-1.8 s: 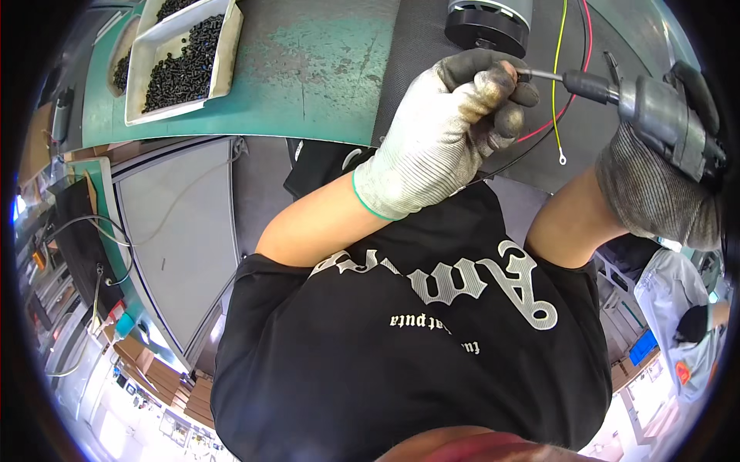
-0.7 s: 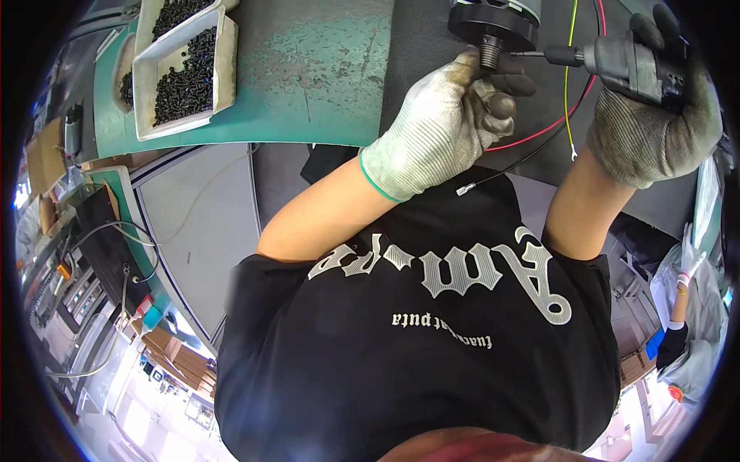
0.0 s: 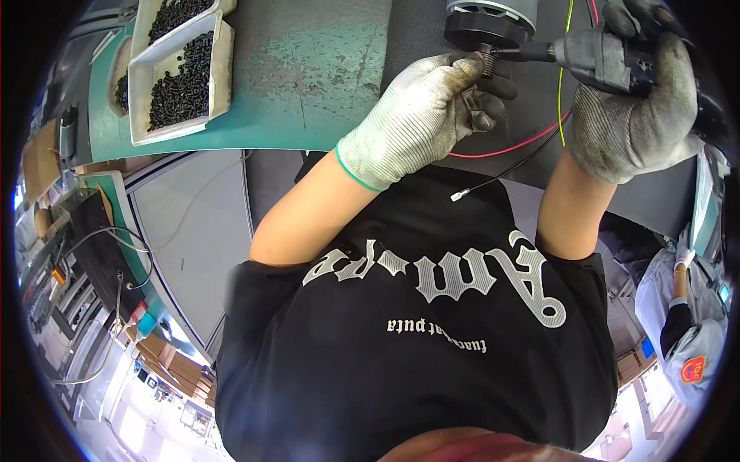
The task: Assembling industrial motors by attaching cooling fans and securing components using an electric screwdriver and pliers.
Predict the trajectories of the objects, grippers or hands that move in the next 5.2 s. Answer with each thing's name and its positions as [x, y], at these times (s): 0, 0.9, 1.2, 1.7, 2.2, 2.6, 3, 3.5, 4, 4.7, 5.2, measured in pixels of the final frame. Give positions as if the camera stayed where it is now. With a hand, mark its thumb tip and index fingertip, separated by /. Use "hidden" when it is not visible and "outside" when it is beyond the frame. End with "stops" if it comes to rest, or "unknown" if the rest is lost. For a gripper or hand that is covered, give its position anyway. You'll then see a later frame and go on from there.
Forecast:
grey and black power screwdriver: [601, 61] [598, 69] [590, 64] [665, 96] [642, 101] [637, 103] [631, 106] [659, 83] [627, 85] [600, 55] [582, 45]
grey cylindrical motor with fan and wires: [490, 14] [490, 17] [494, 15] outside outside outside outside outside outside [498, 15] [488, 3]
small black screw: hidden hidden hidden hidden hidden hidden hidden [483, 51] [487, 80] [377, 60] [320, 60]
left hand: [474, 53]/[498, 72] [471, 57]/[497, 77] [478, 58]/[497, 77] [498, 83]/[474, 78] [174, 68]/[160, 65] [160, 75]/[155, 74] [171, 52]/[168, 46] [431, 62]/[472, 59] [476, 68]/[515, 102] [493, 68]/[507, 86] [491, 93]/[485, 89]
right hand: [694, 95]/[666, 42] [687, 96]/[659, 49] [678, 87]/[649, 50] unknown

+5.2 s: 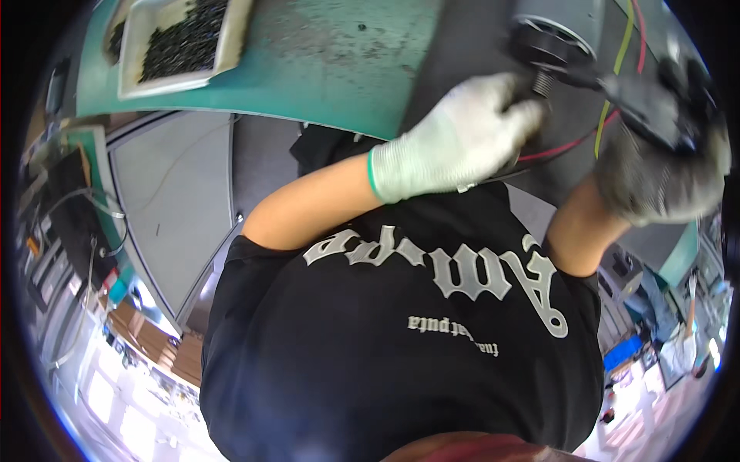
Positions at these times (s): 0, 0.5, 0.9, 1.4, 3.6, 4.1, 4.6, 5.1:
grey and black power screwdriver: [650, 109] [659, 142] [668, 176] hidden hidden hidden hidden hidden
grey cylindrical motor with fan and wires: [557, 23] [557, 23] [557, 23] [557, 23] [552, 24] outside stops
blue-handled pliers: [660, 123] [660, 123] [660, 123] [660, 123] [660, 123] [660, 123] [660, 123] [676, 137]
small black screw: [362, 27] [424, 42] [481, 63] [549, 102] hidden hidden hidden hidden
left hand: [537, 110]/[528, 101] [357, 4]/outside [443, 38]/[437, 27] [536, 91]/[553, 98] [546, 103]/[524, 84] [128, 41]/[122, 45] [134, 7]/[132, 5] [134, 9]/[133, 11]

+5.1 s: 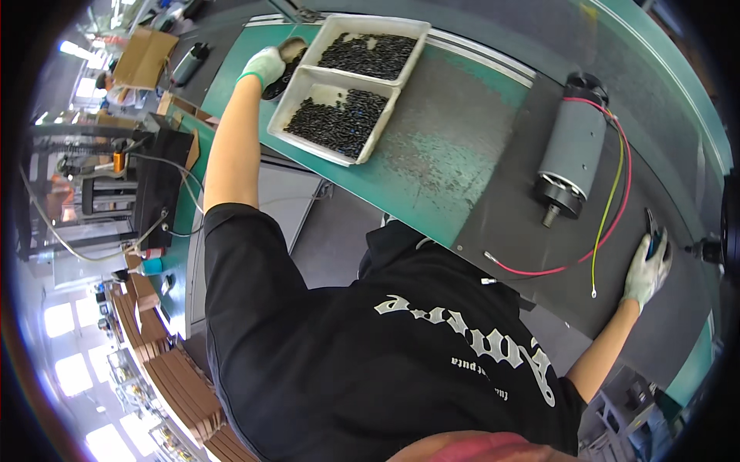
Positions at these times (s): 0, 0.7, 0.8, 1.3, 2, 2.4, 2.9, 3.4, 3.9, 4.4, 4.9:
grey cylindrical motor with fan and wires: [573, 146] [573, 146] [573, 146] [573, 146] [573, 146] [571, 144] [628, 199] [627, 228] [612, 197] [624, 90] [628, 58]
blue-handled pliers: [653, 234] [660, 246] [660, 250] [627, 246] [628, 223] [622, 152] [681, 257] [684, 255] [655, 199] hidden hidden
small black retaining ring: hidden hidden hidden [581, 212] [590, 191] [605, 194] [623, 198] [641, 202] hidden hidden hidden
left hand: [278, 61]/[275, 62] [259, 52]/[267, 51] [266, 50]/[277, 46] [563, 223]/[573, 214] [590, 215]/[596, 200] [586, 92]/[555, 87] [649, 252]/[649, 89] [599, 267]/[660, 176] [594, 260]/[642, 145] [472, 174]/[461, 122] [436, 210]/[439, 183]
right hand: [649, 237]/[666, 228] [656, 238]/[671, 244] [657, 241]/[671, 243] [624, 251]/[653, 202] [627, 233]/[645, 183] [623, 157]/[618, 159] [654, 273]/[666, 221] [703, 277]/[698, 197] [629, 212]/[644, 192] [630, 90]/[609, 92] [613, 101]/[631, 102]

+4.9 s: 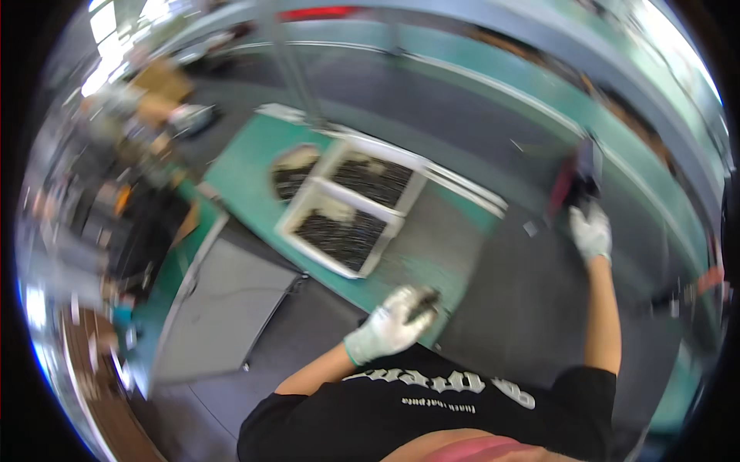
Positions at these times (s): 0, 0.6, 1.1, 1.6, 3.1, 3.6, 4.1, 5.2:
grey cylindrical motor with fan and wires: [586, 173] [620, 195] stops
left hand: [427, 314]/[430, 293] [431, 320]/[445, 282] [431, 310]/[441, 271] [442, 326]/[455, 289] [425, 266]/[419, 295] [424, 261]/[412, 283] unknown
right hand: [571, 211]/[587, 208] [540, 382]/[558, 351] [541, 381]/[559, 349] [538, 389]/[557, 357] [535, 286]/[523, 305] [516, 230]/[516, 247] [521, 343]/[516, 359] [533, 334]/[518, 354]

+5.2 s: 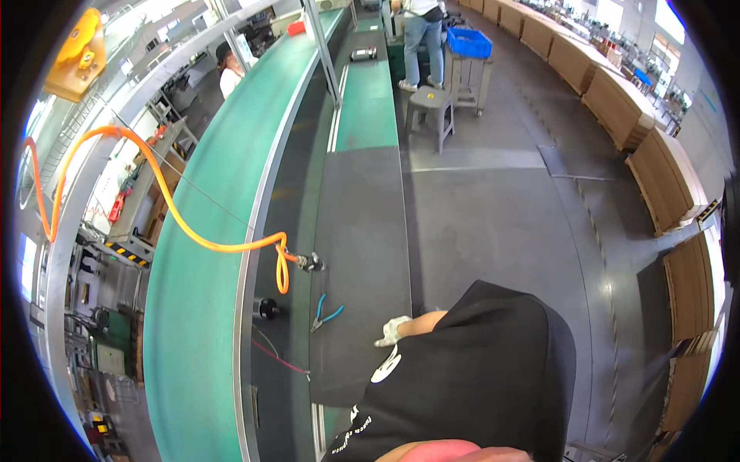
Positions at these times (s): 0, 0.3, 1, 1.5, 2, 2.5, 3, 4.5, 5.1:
right hand: [375, 345]/[391, 337] [375, 345]/[390, 337] [376, 343]/[393, 336] [376, 341]/[391, 332] [372, 325]/[379, 308] [367, 330]/[385, 316] [353, 329]/[368, 317] [373, 311]/[375, 296] [373, 312]/[376, 293]

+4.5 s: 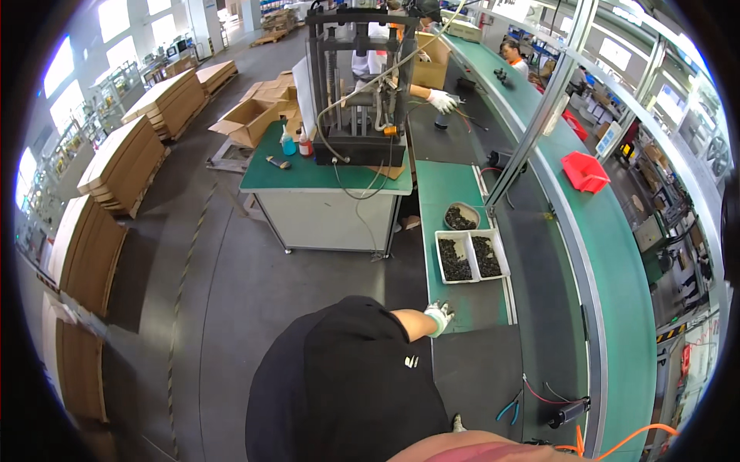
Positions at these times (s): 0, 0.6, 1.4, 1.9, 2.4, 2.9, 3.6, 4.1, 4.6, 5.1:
left hand: [436, 333]/[451, 312] [439, 325]/[451, 310] [449, 337]/[444, 328] [451, 321]/[444, 312] [454, 335]/[445, 321] [451, 337]/[446, 317] [449, 341]/[445, 320] [448, 345]/[446, 325] [451, 338]/[446, 323] [447, 337]/[442, 324]
right hand: [457, 415]/[451, 426] [456, 414]/[450, 428] [455, 413]/[449, 424] [454, 407]/[453, 409] [467, 440]/[442, 441] [466, 440]/[445, 442] [468, 442]/[446, 444] [468, 444]/[446, 447] [446, 452]/[436, 447] [451, 438]/[427, 446]

